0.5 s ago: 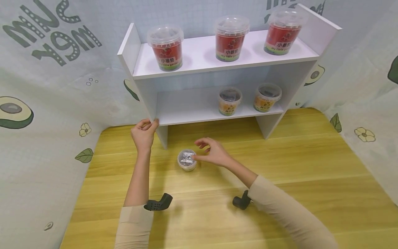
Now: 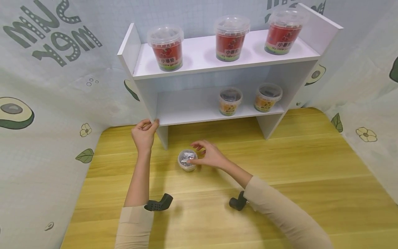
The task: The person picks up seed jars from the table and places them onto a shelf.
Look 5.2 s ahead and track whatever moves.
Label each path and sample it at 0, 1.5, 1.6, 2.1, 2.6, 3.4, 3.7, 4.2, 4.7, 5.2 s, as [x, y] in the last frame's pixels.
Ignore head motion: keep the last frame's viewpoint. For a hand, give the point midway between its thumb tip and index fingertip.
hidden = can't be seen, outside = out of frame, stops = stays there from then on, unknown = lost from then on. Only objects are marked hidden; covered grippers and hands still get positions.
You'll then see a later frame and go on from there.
small clear-lidded seed jar with yellow label: [188, 160] [187, 160] [187, 160] [187, 160] [190, 155] [197, 148] [197, 146] [198, 140] [194, 133] [189, 119]
right hand: [197, 154] [192, 161] [192, 161] [192, 161] [195, 155] [202, 148] [202, 146] [203, 140] [199, 132] [194, 114]

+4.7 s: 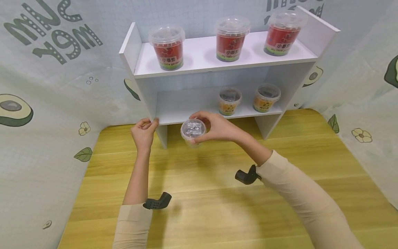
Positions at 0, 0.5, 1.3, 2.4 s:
small clear-lidded seed jar with yellow label: [193, 132] [190, 118] [180, 107] hidden
right hand: [198, 131] [194, 114] [184, 101] unknown

